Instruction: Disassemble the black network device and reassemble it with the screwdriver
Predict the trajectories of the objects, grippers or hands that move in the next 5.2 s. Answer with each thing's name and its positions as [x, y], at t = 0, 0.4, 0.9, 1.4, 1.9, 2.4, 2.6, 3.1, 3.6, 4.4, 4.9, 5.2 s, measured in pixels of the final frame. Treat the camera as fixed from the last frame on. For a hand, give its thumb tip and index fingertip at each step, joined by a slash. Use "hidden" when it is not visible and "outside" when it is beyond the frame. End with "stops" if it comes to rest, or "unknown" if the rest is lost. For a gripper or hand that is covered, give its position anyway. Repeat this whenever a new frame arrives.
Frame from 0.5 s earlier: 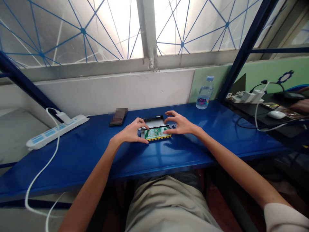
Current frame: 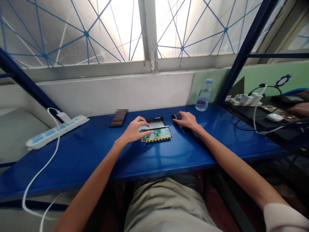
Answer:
black and yellow screwdriver: [177, 121] [179, 115] [180, 107] [179, 109] [178, 107] [173, 108] [171, 110] [170, 111] stops
left hand: [153, 132]/[150, 128] [158, 138]/[155, 131] [158, 143]/[157, 131] [158, 142]/[157, 131] [160, 141]/[158, 129] [161, 138]/[160, 131] [161, 136]/[160, 133] [160, 135]/[159, 133] [159, 132]/[158, 132] [157, 131]/[157, 132] stops
right hand: [174, 120]/[177, 117] [177, 113]/[179, 114] [178, 105]/[179, 105] [176, 106]/[178, 107] [176, 105]/[178, 106] [173, 108]/[173, 109] [171, 109]/[172, 110] [169, 111]/[170, 111] stops

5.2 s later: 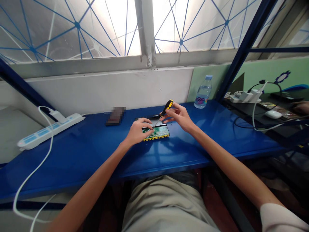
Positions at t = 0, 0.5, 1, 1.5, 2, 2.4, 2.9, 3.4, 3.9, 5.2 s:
black and yellow screwdriver: [166, 110] [165, 109] [155, 113] [154, 114] [154, 116] [154, 116] [157, 116] [157, 116] [156, 115] [155, 114]
right hand: [166, 110]/[166, 110] [166, 111]/[165, 110] [155, 116]/[155, 113] [154, 119]/[154, 114] [153, 120]/[154, 114] [151, 122]/[153, 114] [154, 122]/[152, 112] [151, 124]/[153, 114] [155, 122]/[154, 112] [154, 122]/[154, 111]

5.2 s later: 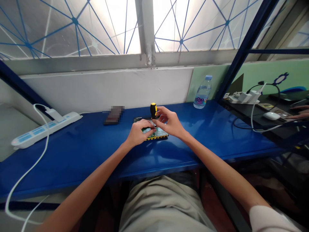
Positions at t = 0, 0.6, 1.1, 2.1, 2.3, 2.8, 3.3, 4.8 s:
right hand: [153, 121]/[153, 111] [154, 120]/[153, 111] [153, 121]/[152, 112] [154, 123]/[152, 116] [152, 123]/[153, 117] [152, 123]/[152, 115] [153, 124]/[152, 116] [151, 125]/[154, 117]

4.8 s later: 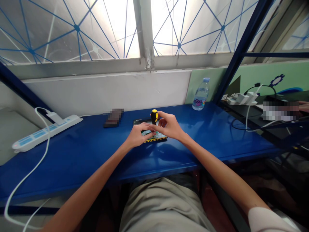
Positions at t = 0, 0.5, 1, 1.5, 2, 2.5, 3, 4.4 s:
black and yellow screwdriver: [154, 119] [154, 119] [153, 119] [172, 107] [172, 108] [170, 109] [171, 106] [163, 110]
right hand: [150, 127]/[153, 120] [150, 126]/[153, 121] [152, 125]/[153, 122] [170, 109]/[172, 108] [171, 111]/[172, 110] [169, 111]/[170, 110] [167, 109]/[170, 107] [158, 114]/[163, 112]

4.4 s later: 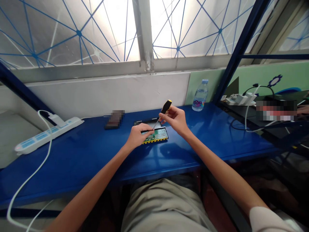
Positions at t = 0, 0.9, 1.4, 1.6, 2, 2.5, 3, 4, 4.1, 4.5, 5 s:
left hand: [155, 132]/[154, 131] [154, 130]/[152, 131] [154, 130]/[152, 130] [154, 130]/[152, 130] [154, 130]/[152, 130] [154, 130]/[153, 130] [156, 130]/[154, 128] [158, 142]/[157, 133] stops
right hand: [159, 115]/[163, 114] [160, 114]/[164, 113] [160, 115]/[163, 112] [160, 115]/[163, 112] [160, 116]/[162, 113] [160, 116]/[162, 113] [161, 115]/[164, 113] [160, 116]/[163, 116] [160, 116]/[163, 116] [159, 117]/[163, 116] [159, 117]/[162, 101]

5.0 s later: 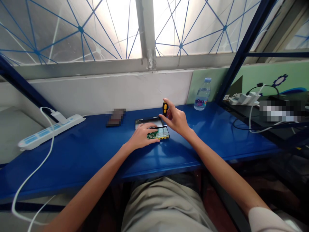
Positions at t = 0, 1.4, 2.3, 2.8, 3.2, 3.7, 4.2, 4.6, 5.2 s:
black and yellow screwdriver: [165, 113] [163, 110] [166, 110] [166, 110] [165, 109] [171, 109] stops
left hand: [159, 141]/[159, 132] [159, 141]/[159, 133] [159, 140]/[159, 133] [159, 141]/[159, 132] [160, 142]/[159, 132] [151, 146]/[153, 130] [151, 144]/[153, 131] [156, 141]/[154, 130] [156, 141]/[154, 130]
right hand: [161, 115]/[163, 100] [160, 111]/[160, 99] [162, 112]/[164, 99] [161, 111]/[163, 100] [163, 111]/[164, 99] [169, 108]/[171, 101] stops

